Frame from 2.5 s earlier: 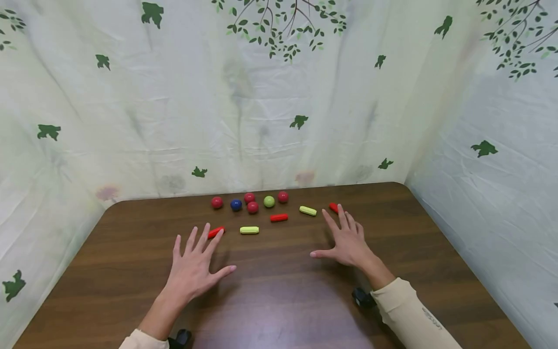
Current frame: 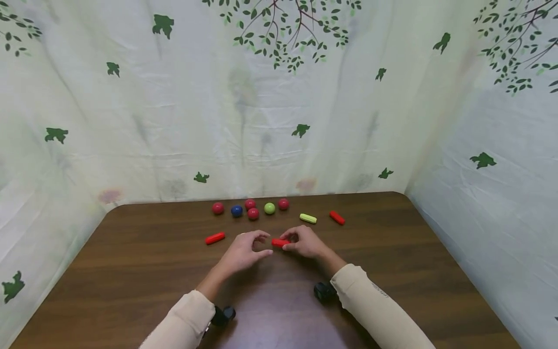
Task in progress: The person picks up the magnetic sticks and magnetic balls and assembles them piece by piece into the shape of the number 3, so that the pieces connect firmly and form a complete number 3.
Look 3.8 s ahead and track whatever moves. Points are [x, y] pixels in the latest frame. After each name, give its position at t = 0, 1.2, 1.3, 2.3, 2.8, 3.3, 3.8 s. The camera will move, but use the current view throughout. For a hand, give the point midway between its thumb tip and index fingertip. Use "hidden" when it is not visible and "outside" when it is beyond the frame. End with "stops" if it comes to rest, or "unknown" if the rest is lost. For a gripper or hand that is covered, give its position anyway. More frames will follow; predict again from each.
red magnetic stick: [281, 242] [275, 281] [275, 283] stops
left hand: [263, 245] [261, 285] [260, 285] stops
right hand: [274, 244] [270, 282] [270, 283] [267, 287] [267, 287] [269, 278] [279, 222]

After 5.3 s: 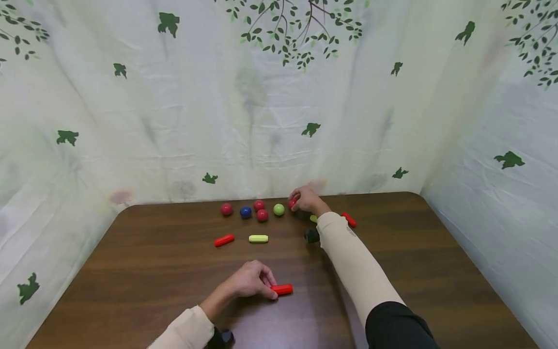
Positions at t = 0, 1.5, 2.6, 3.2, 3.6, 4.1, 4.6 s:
red magnetic ball: [293, 205] [309, 260] [302, 285] stops
right hand: [283, 205] [298, 259] [292, 283] stops

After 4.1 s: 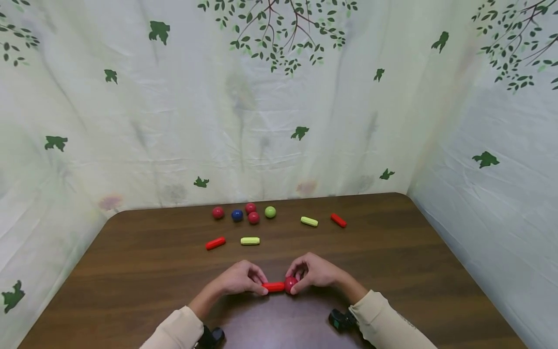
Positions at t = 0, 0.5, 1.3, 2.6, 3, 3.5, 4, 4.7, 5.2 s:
red magnetic ball: [218, 213] [218, 213] [218, 213] [216, 218] [212, 216] [215, 232] [233, 280] [251, 291] [253, 291]
left hand: [259, 288] [257, 288] [216, 229] [212, 221] [209, 216] [211, 234] [229, 283] [245, 292] [248, 292]

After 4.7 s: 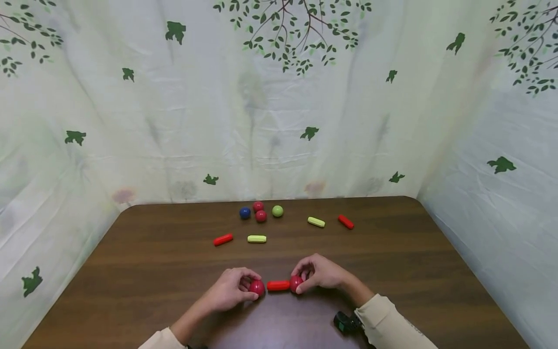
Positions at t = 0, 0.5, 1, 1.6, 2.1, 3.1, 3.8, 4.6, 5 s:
left hand: [251, 289] [255, 289] [261, 289] [273, 287] stops
right hand: [286, 283] [286, 285] [286, 284] [286, 284] [286, 285] [288, 273] [301, 220] stops

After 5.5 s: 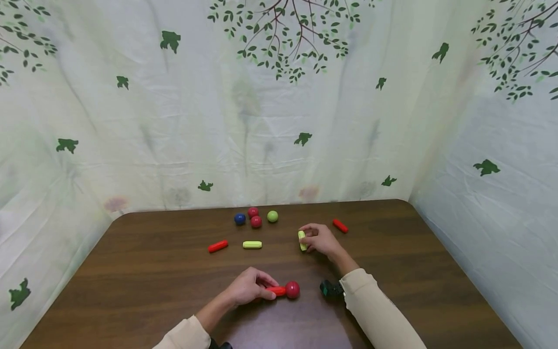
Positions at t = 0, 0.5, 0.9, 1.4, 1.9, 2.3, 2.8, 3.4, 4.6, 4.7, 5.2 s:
yellow-green magnetic stick: [303, 240] [294, 254] [292, 263] [293, 269] stops
right hand: [291, 236] [283, 250] [281, 260] [281, 264] [281, 266] [280, 266] [283, 257] [283, 229] [265, 224] stops

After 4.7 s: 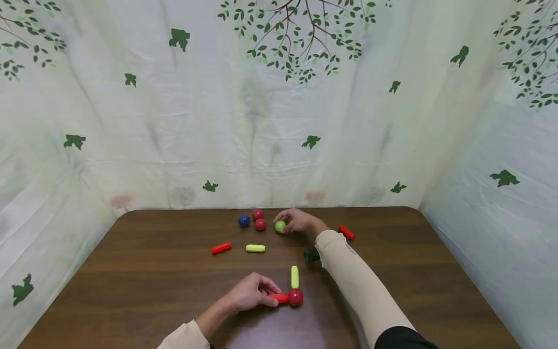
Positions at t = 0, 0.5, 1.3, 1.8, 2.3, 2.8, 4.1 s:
green magnetic ball: [281, 227] [284, 226] [294, 239] [294, 245] [297, 253] [297, 257] [295, 260]
right hand: [270, 227] [273, 225] [285, 237] [286, 243] [288, 249] [287, 253] [285, 259]

